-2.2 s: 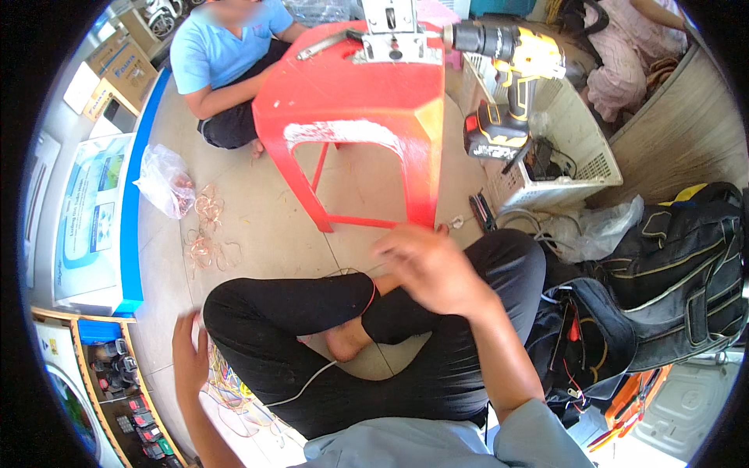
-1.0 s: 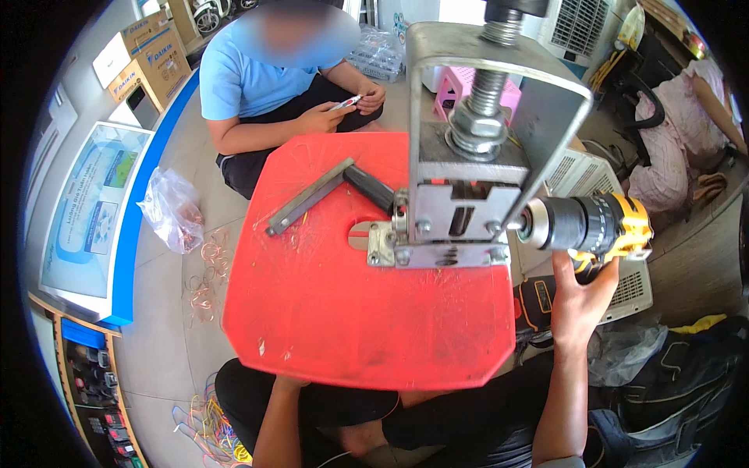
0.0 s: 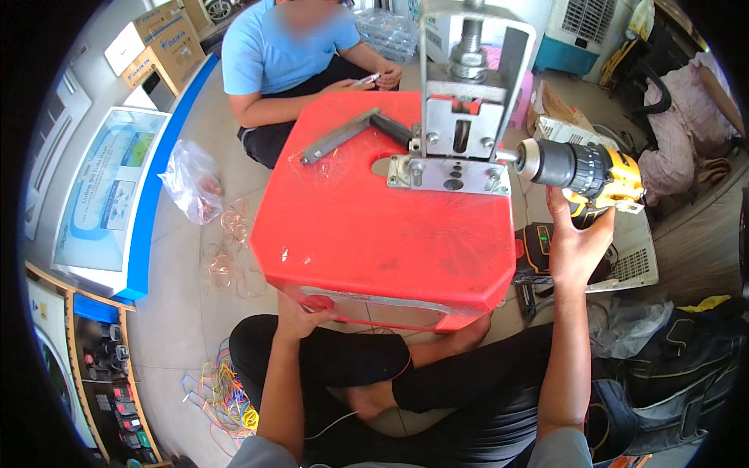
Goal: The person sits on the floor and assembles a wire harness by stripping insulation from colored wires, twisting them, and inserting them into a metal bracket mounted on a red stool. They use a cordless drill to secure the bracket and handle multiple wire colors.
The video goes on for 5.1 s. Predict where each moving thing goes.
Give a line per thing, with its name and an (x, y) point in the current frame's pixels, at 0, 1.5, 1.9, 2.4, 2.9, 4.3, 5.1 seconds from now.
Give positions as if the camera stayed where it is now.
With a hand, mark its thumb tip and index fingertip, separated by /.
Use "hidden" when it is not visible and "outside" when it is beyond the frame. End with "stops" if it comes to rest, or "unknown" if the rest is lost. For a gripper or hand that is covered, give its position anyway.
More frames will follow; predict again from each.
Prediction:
black adjustment knob on threaded rod: outside outside outside outside hidden outside (473, 6)
left hand: (325, 304)/(290, 262) (454, 140)/(436, 63) (422, 73)/(396, 6) (592, 42)/(584, 36) (598, 38)/(584, 22) outside outside
right hand: (557, 190)/(588, 182) (547, 194)/(576, 188) (544, 192)/(573, 185) (549, 187)/(578, 184) (566, 190)/(589, 185) (554, 191)/(582, 185) (551, 192)/(579, 186)

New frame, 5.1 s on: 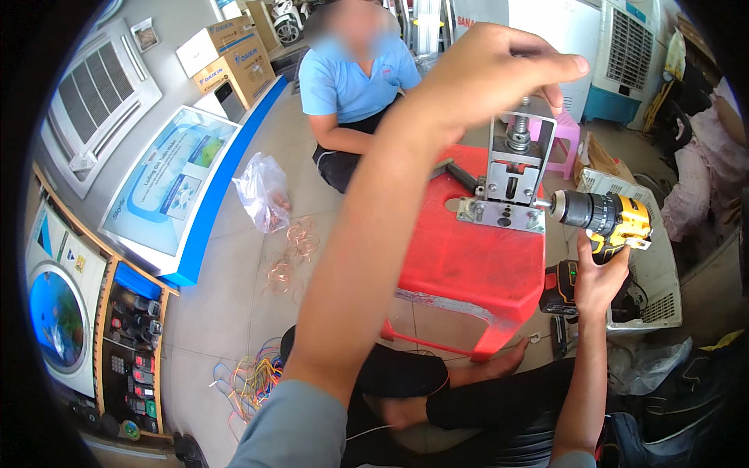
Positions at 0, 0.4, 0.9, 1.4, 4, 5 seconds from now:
left hand: (572, 77)/(562, 83) (566, 76)/(578, 89) (565, 65)/(554, 76) (565, 59)/(557, 71) unknown

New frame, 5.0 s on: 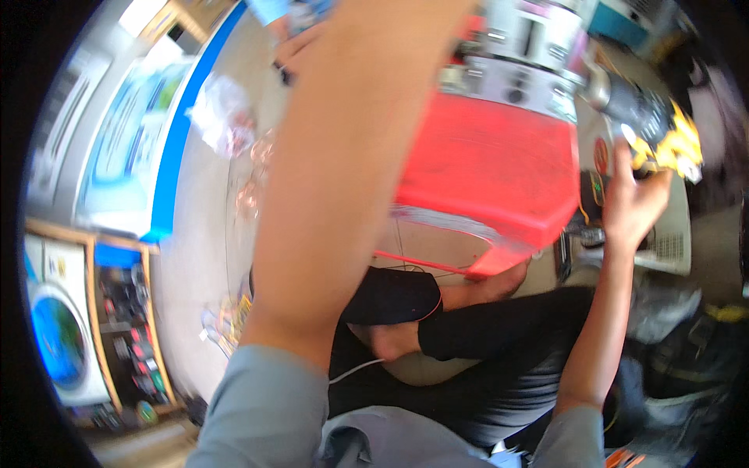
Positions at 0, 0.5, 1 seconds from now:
yellow and black cordless drill: (650, 135) (664, 138) (635, 127)
right hand: (618, 137)/(642, 136) (627, 137)/(649, 137) (604, 131)/(639, 136)

